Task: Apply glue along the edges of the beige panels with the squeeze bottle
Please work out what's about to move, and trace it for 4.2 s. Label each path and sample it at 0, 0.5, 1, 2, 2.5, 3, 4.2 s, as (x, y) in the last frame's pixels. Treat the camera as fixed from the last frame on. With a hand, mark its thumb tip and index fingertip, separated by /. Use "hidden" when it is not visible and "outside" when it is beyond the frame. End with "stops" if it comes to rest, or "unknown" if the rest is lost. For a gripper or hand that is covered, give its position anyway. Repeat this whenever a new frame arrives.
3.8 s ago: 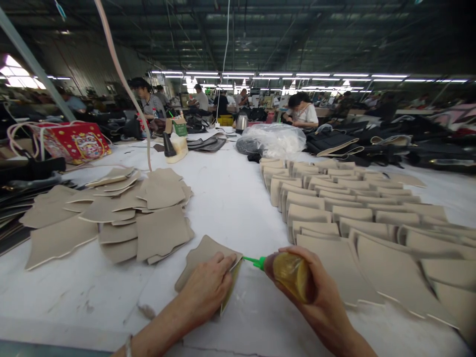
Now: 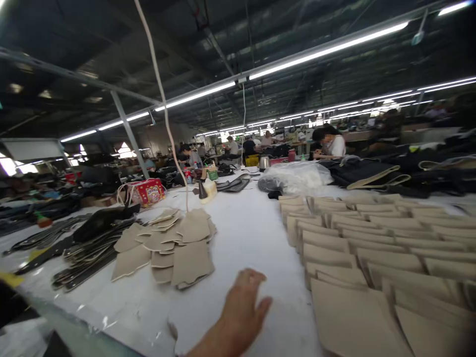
glue squeeze bottle with green nozzle: hidden hidden (297, 295) (285, 301) (294, 304) (263, 302) (268, 301)
beige panel stack: (192, 263) (205, 291) (209, 324) (210, 305) (210, 297) (206, 315) (204, 315)
left hand: (267, 302)/(265, 285) (202, 320)/(217, 299) (200, 347)/(218, 324) unknown

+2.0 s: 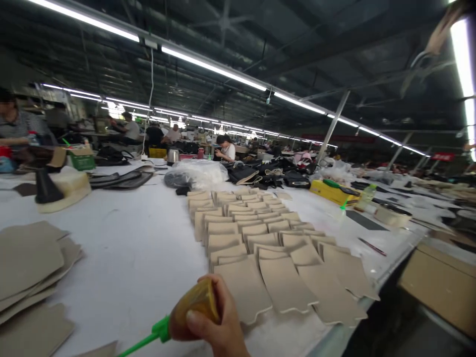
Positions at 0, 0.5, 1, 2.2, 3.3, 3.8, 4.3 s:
glue squeeze bottle with green nozzle: (192, 312) (201, 307) (163, 332) (170, 324) (159, 355) outside outside
right hand: (193, 321)/(201, 285) (197, 314)/(209, 280) (148, 350)/(167, 299) (159, 339)/(175, 297) outside/(167, 323) outside/(161, 340) outside/(166, 336)

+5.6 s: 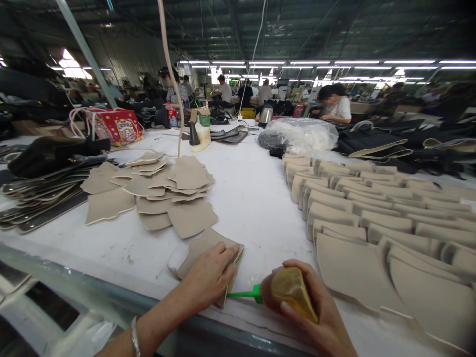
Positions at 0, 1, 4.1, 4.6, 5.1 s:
glue squeeze bottle with green nozzle: (285, 293) (289, 260) hidden hidden (425, 292)
beige panel stack: (211, 263) (212, 261) (357, 271) stops
beige panel stack: (192, 218) (192, 218) (192, 218) (192, 217) (233, 259)
right hand: (283, 294)/(289, 265) (283, 264)/(292, 242) unknown

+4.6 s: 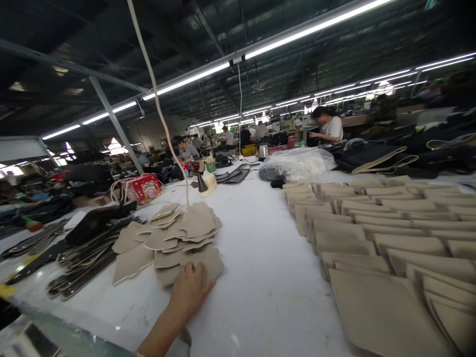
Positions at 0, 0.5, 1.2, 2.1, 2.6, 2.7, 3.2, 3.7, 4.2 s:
glue squeeze bottle with green nozzle: hidden (430, 332) (344, 318) (289, 292) (294, 293) (295, 295) (295, 299) (299, 301) (294, 333)
beige panel stack: (201, 266) (241, 313) (233, 307) stops
left hand: (208, 279)/(201, 267) (234, 345)/(247, 309) (248, 302)/(257, 300) (243, 305)/(261, 294) (245, 307)/(263, 294) (245, 307)/(264, 296) (243, 306)/(259, 292) stops

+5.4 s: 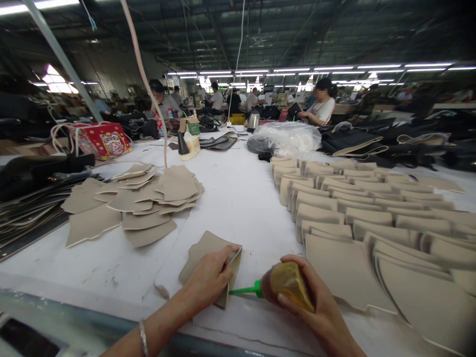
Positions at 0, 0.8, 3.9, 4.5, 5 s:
glue squeeze bottle with green nozzle: (284, 287) (287, 262) hidden hidden (316, 250)
beige panel stack: (211, 266) (211, 265) (350, 276) stops
beige panel stack: (179, 183) (179, 183) (179, 183) (176, 203) (203, 266)
left hand: (227, 265)/(240, 251) (227, 264)/(243, 252) (209, 222)/(205, 209) (174, 224)/(184, 216) (205, 294)/(217, 296)
right hand: (280, 289)/(285, 262) (280, 264)/(288, 242) unknown

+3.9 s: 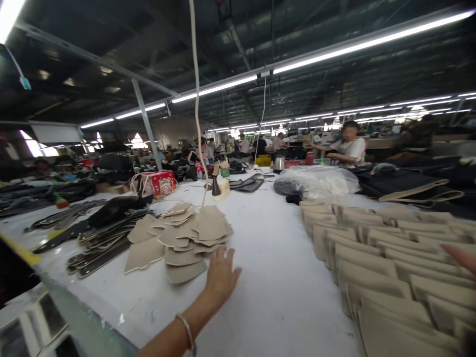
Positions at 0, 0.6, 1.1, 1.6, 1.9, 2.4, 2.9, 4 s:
glue squeeze bottle with green nozzle: hidden hidden (360, 326) (374, 348) outside outside (335, 344) (307, 320)
beige panel stack: (211, 224) (210, 243) (232, 318) (233, 326) (231, 328) (227, 307) (229, 309) (230, 305)
left hand: (239, 268)/(235, 253) (206, 265)/(215, 258) outside (250, 355)/(254, 330) outside/(249, 346) (244, 327)/(247, 311) (240, 314)/(255, 310) (249, 320)/(262, 313)

